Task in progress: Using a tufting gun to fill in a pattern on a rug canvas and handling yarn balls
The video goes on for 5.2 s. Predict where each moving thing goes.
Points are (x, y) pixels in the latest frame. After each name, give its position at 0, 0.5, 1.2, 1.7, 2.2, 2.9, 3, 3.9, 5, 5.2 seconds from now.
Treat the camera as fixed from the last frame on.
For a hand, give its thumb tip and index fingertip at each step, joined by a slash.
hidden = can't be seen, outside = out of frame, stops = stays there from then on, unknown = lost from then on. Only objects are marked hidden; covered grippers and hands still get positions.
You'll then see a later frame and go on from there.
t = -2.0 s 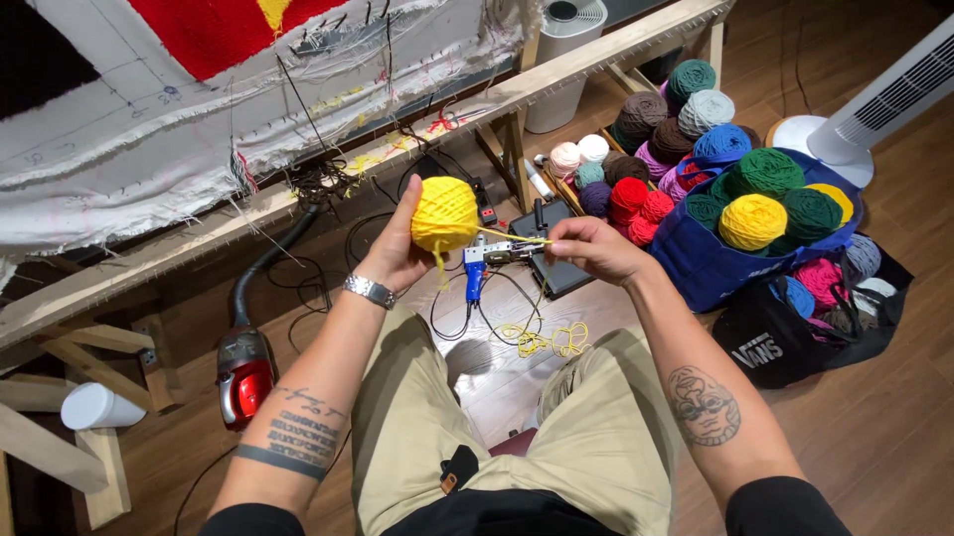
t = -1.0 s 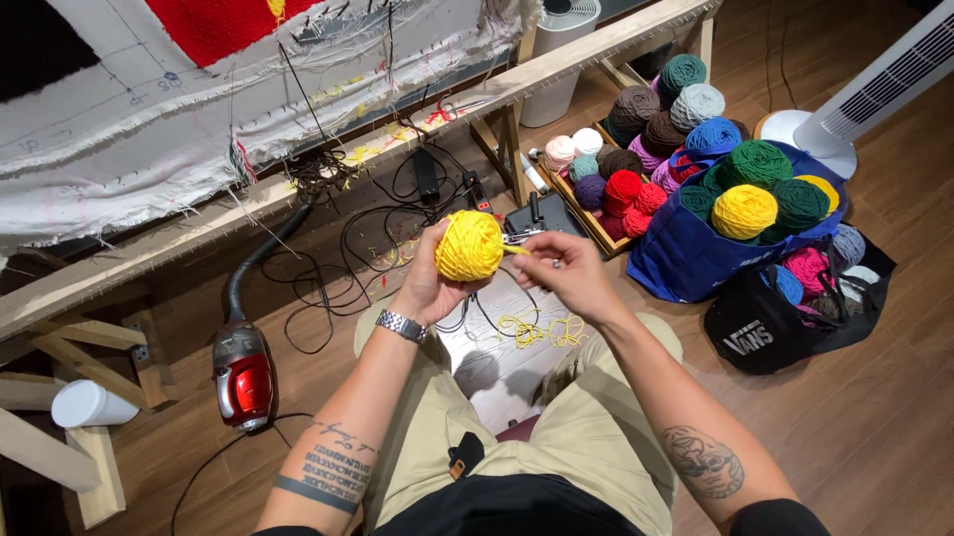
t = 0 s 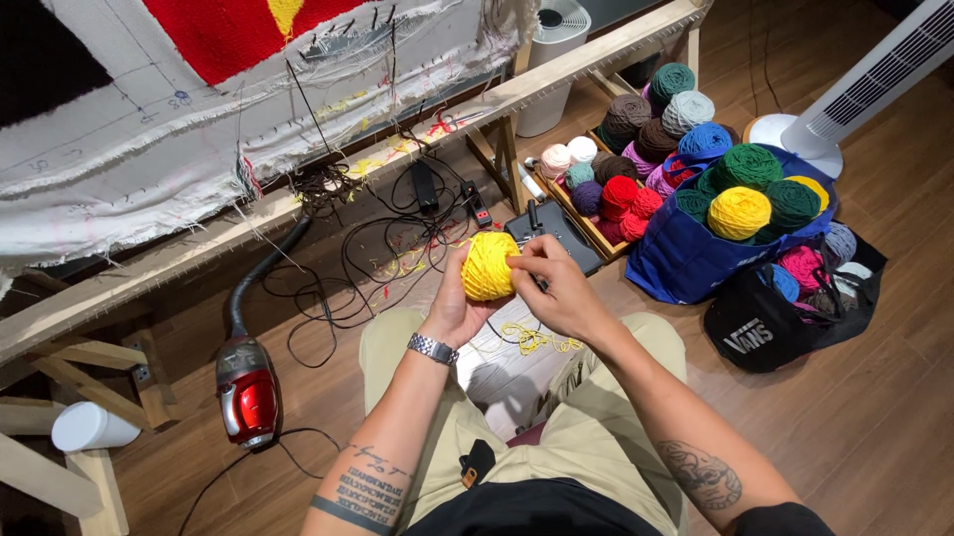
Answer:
yellow yarn ball: (489, 265) (491, 261) (516, 264) (487, 214) (496, 233) (493, 268) (505, 267) (504, 280) (509, 276) (487, 260)
left hand: (468, 234)/(499, 245) (473, 234)/(498, 240) (515, 228)/(526, 238) (498, 211)/(469, 196) (491, 227)/(487, 206) (494, 262)/(492, 245) (485, 252)/(498, 232) (496, 277)/(498, 247) (496, 278)/(501, 236) (489, 276)/(470, 232)
right hand: (517, 274)/(506, 268) (514, 262)/(529, 248) (531, 271)/(532, 201) (512, 285)/(509, 302) (521, 281)/(509, 293) (529, 234)/(515, 253) (534, 216)/(517, 234) (531, 218)/(530, 243) (541, 268)/(521, 264) (515, 333)/(510, 352)

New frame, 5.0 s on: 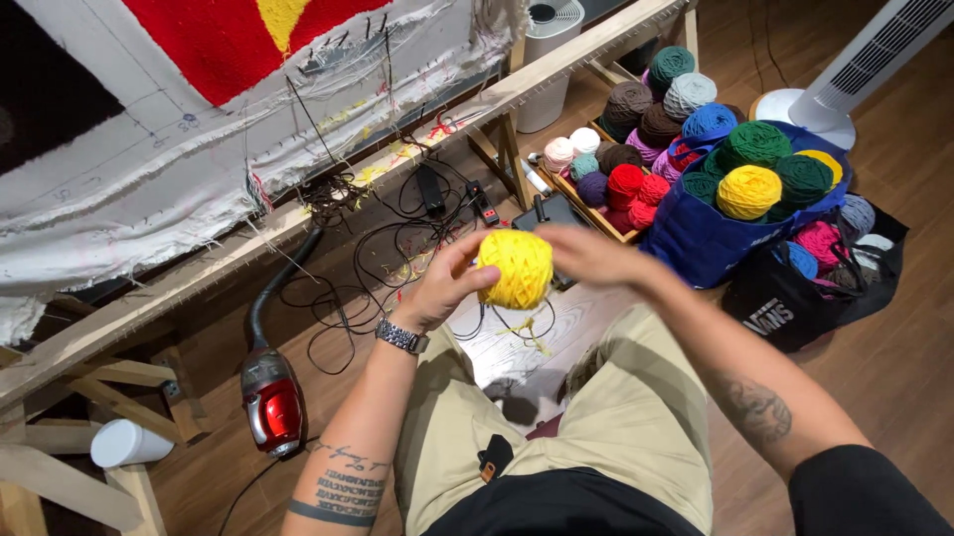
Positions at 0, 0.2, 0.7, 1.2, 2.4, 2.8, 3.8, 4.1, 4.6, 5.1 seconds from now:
yellow yarn ball: (514, 270) (492, 255) (470, 238) (488, 263) (500, 271) (504, 289) (502, 272) stops
left hand: (501, 272)/(504, 231) (495, 271)/(475, 229) (464, 248)/(458, 208) (469, 274)/(484, 221) (488, 292)/(489, 230) (488, 309)/(496, 248) (528, 310)/(495, 231) (527, 298)/(490, 228) (529, 291)/(489, 231) (525, 296)/(489, 239)
right hand: (547, 260)/(526, 257) (524, 325)/(521, 345) (508, 319)/(515, 345) (522, 287)/(510, 301) (525, 308)/(510, 309) (530, 283)/(517, 289) (531, 280)/(529, 272) (531, 262)/(529, 252) (530, 257)/(536, 238) (528, 270)/(528, 255)

